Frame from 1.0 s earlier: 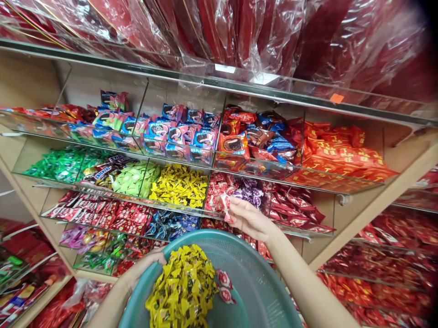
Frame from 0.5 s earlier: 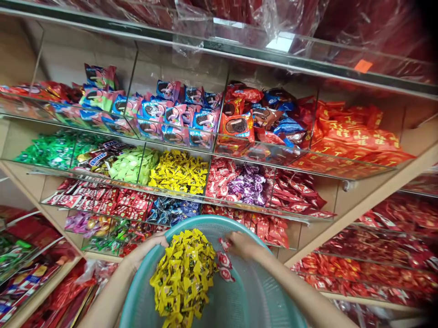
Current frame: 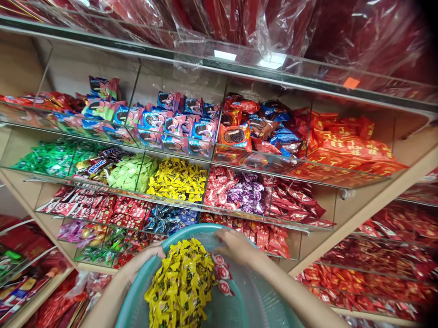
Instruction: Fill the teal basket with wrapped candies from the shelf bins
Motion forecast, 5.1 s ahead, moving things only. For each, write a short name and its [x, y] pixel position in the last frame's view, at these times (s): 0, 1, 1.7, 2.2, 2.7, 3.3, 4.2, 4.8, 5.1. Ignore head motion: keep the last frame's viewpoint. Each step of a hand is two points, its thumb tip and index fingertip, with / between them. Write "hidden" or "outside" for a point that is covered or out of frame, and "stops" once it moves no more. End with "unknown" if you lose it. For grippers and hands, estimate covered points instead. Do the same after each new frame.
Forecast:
teal plastic basket: [209, 284] [209, 282] [209, 296] [208, 291] [209, 284] [209, 284] [210, 290] [210, 282] [209, 280]
red and white wrapped candy: hidden [220, 184] [228, 248] [228, 261] stops
red and white wrapped candy: hidden hidden hidden hidden hidden [224, 179] [218, 258] stops
right hand: [218, 249]/[215, 239] [222, 188]/[222, 184] [228, 250]/[231, 253] [227, 258]/[230, 254] [226, 185]/[228, 179] [224, 182]/[225, 174] [220, 264]/[224, 257] [229, 178]/[237, 176] [228, 175]/[236, 174]

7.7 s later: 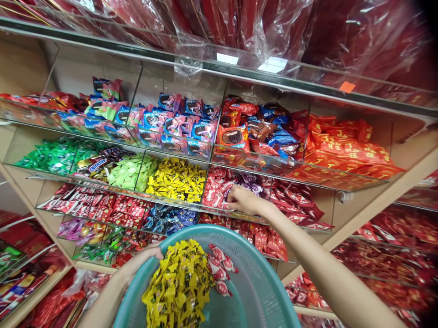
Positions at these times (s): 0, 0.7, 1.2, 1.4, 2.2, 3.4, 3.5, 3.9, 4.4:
red and white wrapped candy: [229, 200] [213, 250] [213, 254] [214, 253] [215, 252] hidden hidden hidden hidden
red and white wrapped candy: hidden hidden hidden hidden [220, 189] [213, 242] [214, 243] [213, 243] hidden
right hand: [228, 207]/[231, 205] [214, 251]/[217, 248] [210, 247]/[216, 243] [209, 240]/[211, 236] [224, 205]/[221, 200] [216, 248]/[216, 236] [214, 244]/[216, 234] [216, 191]/[220, 190] [215, 185]/[217, 187]

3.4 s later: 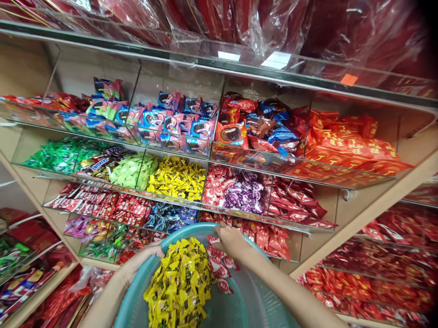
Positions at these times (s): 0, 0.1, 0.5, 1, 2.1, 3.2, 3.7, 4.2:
red and white wrapped candy: hidden hidden hidden [216, 183] [224, 257] [225, 262] stops
red and white wrapped candy: hidden hidden hidden hidden hidden hidden [209, 184] [223, 197]
right hand: [216, 245]/[217, 234] [213, 242]/[216, 232] [216, 189]/[220, 188] [214, 183]/[217, 185] [225, 256]/[227, 263] [218, 216]/[219, 218] [212, 192]/[208, 192] [222, 207]/[215, 192]

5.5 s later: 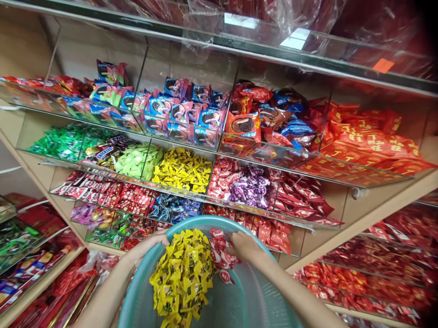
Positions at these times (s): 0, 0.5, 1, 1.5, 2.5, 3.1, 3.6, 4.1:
teal plastic basket: [211, 280] [212, 277] [212, 275] [212, 276] [212, 280] [208, 271] [210, 273] [215, 271]
red and white wrapped candy: hidden hidden hidden [214, 188] [228, 234] [228, 237] [228, 239] [230, 236]
right hand: [227, 249]/[231, 243] [221, 198]/[221, 198] [216, 196]/[214, 194] [213, 195]/[217, 197] [230, 236]/[232, 231] [232, 226]/[236, 228] [232, 225]/[237, 227] [231, 222]/[236, 222]

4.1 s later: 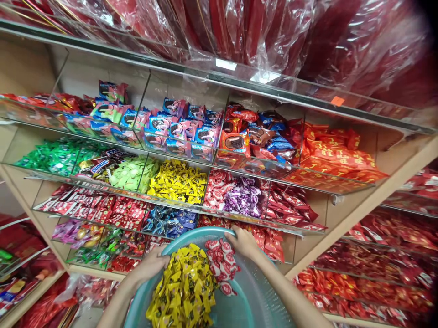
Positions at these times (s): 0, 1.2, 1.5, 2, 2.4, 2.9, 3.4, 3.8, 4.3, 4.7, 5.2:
teal plastic basket: [212, 285] [209, 283] [210, 284] [207, 286] [206, 295] [204, 299] [205, 300] [204, 290] [210, 287] [210, 294] [209, 304]
red and white wrapped candy: hidden hidden [217, 186] [214, 203] [219, 237] [216, 251] [213, 259] [212, 260] hidden hidden hidden
red and white wrapped candy: hidden hidden hidden hidden hidden hidden hidden hidden hidden [214, 185] [214, 263]
right hand: [227, 232]/[232, 232] [216, 197]/[217, 191] [215, 197]/[217, 191] [218, 206]/[215, 203] [223, 238]/[216, 233] [215, 259]/[217, 252] [210, 268]/[216, 250] [206, 242]/[218, 238] [220, 177]/[212, 171] [215, 188]/[212, 182] [216, 281]/[218, 269]

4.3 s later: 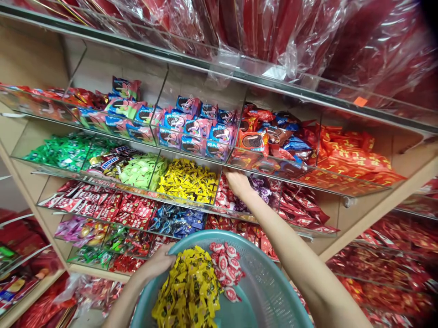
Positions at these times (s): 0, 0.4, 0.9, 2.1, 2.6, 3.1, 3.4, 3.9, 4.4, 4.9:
teal plastic basket: [222, 288] [223, 296] [223, 306] [222, 293] [223, 288] [223, 287] [223, 287] [223, 290] [222, 292] [222, 294]
red and white wrapped candy: hidden [227, 184] [226, 264] [227, 281] [227, 285] stops
red and white wrapped candy: hidden hidden hidden hidden hidden [224, 181] [226, 180] [232, 190] [231, 196] [233, 200]
right hand: [232, 176]/[223, 170] [229, 187]/[225, 181] [229, 282]/[230, 270] [234, 225]/[235, 218] [219, 188]/[221, 177] [222, 184]/[223, 177] [225, 184]/[226, 174] [229, 196]/[230, 181] [227, 200]/[232, 192] [229, 204]/[234, 198]

